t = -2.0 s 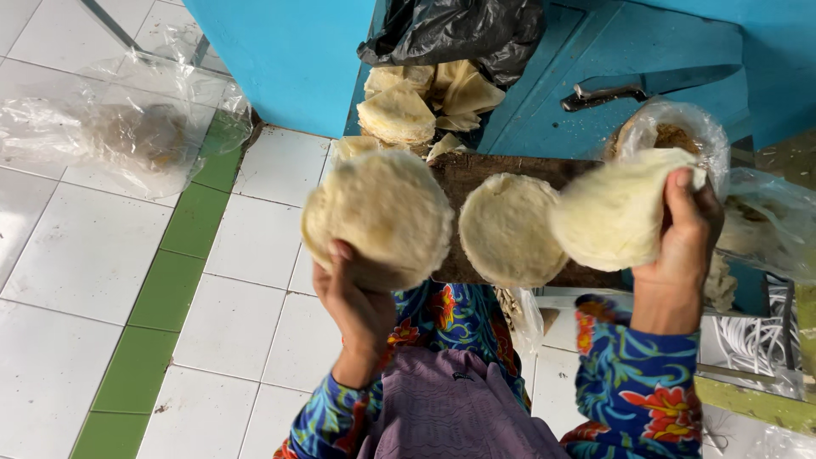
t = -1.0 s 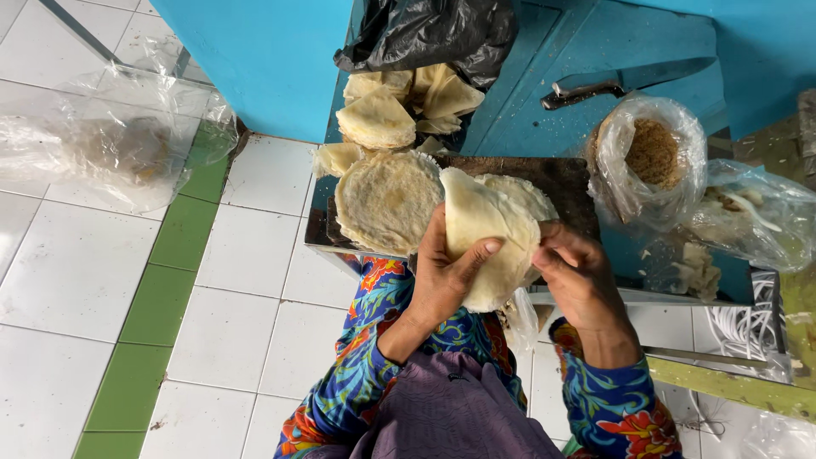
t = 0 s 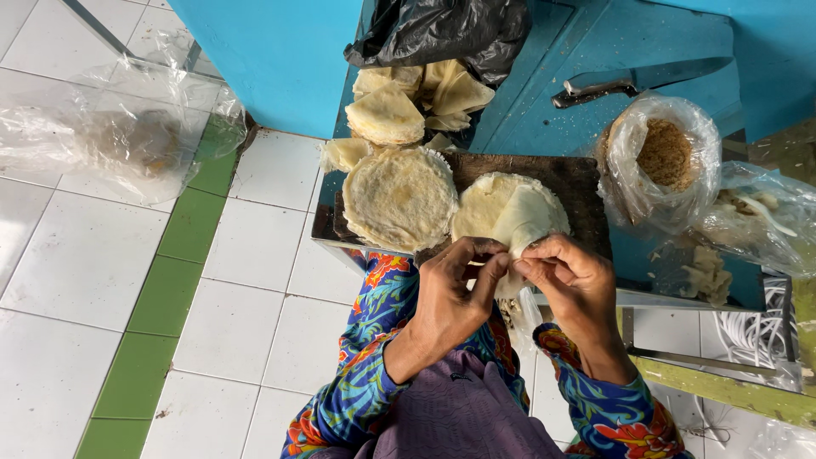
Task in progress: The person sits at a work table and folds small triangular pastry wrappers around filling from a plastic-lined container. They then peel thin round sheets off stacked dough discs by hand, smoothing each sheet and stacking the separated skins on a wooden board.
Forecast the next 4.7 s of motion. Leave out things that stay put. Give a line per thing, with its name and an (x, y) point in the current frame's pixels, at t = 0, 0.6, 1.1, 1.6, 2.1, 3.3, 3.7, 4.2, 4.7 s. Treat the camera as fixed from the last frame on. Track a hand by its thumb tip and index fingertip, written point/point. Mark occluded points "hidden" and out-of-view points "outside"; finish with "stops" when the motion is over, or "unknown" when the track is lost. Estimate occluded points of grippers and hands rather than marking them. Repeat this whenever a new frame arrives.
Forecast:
thin round pastry sheet: (524, 231) (515, 237) (514, 238) (510, 237) (508, 241) (518, 265) (532, 267) (599, 233) (506, 227)
thin round pastry sheet: hidden hidden hidden hidden hidden (475, 262) (477, 270) (355, 260) (372, 249)
left hand: (501, 258)/(500, 251) (498, 254)/(493, 248) (503, 260)/(495, 249) (494, 256)/(491, 251) (500, 262)/(495, 232) (447, 235)/(461, 239) (457, 234)/(458, 244) (321, 236)/(331, 227) (346, 225)/(364, 215)
right hand: (521, 263)/(523, 259) (530, 263)/(529, 253) (534, 264)/(535, 255) (531, 262)/(522, 248) (515, 256)/(514, 244) (541, 223)/(540, 223) (558, 238)/(560, 233) (646, 188)/(641, 168) (544, 216)/(542, 210)

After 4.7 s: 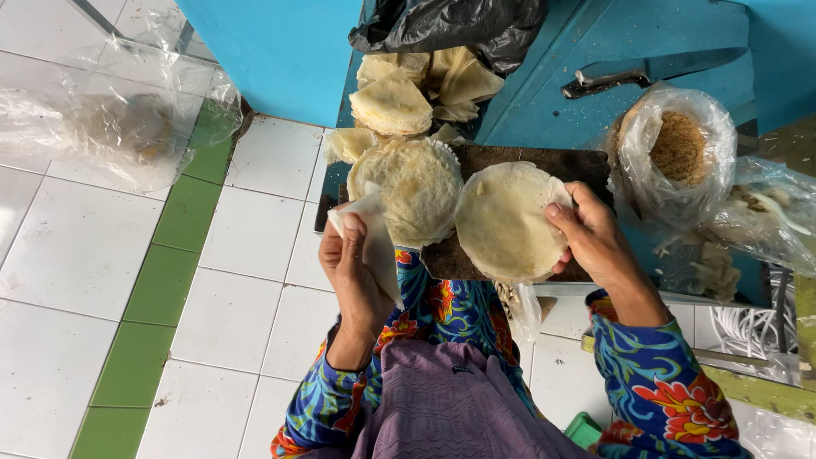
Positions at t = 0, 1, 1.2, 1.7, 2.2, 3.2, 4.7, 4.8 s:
stack of round dough discs: (407, 190) (407, 190) (407, 190) (407, 190) (406, 192) (503, 244) (462, 220) (460, 222)
thin round pastry sheet: (375, 242) (542, 171) (541, 166) (514, 221) (527, 209) stops
left hand: (349, 218)/(367, 207) (515, 190)/(512, 175) (498, 218)/(522, 200) (485, 278)/(496, 256) (379, 201)/(345, 194) (454, 249)/(468, 226) (457, 252)/(456, 223) (460, 259)/(456, 225)
right hand: (549, 210)/(546, 203) (571, 187)/(575, 177) (584, 205)/(581, 198) (557, 261)/(543, 244) (435, 248)/(437, 208) (522, 230)/(525, 191) (495, 246)/(488, 237) (489, 258)/(489, 241)

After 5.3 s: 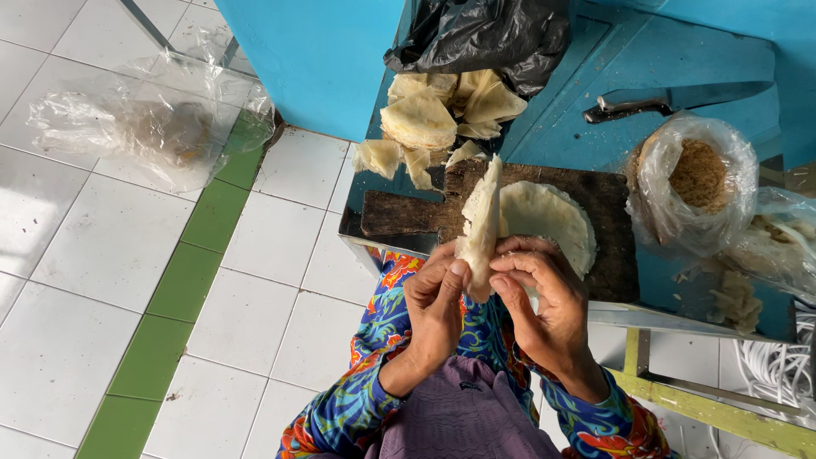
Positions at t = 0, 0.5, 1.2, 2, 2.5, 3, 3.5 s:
stack of round dough discs: (481, 227) (472, 220) (484, 230) (485, 228) (483, 244) (478, 266) (474, 273)
thin round pastry sheet: hidden hidden hidden hidden (506, 239) (505, 243) (536, 261)
left hand: (461, 265)/(476, 282) (459, 264)/(481, 262) (486, 275)/(495, 265) (472, 274)/(471, 260) (463, 274)/(459, 258) (461, 266)/(472, 250) (442, 268)/(443, 261)
right hand: (493, 278)/(496, 261) (484, 285)/(489, 273) (510, 277)/(514, 268) (499, 268)/(508, 250) (502, 247)/(512, 236) (521, 254)/(519, 239) (538, 227)/(539, 229)

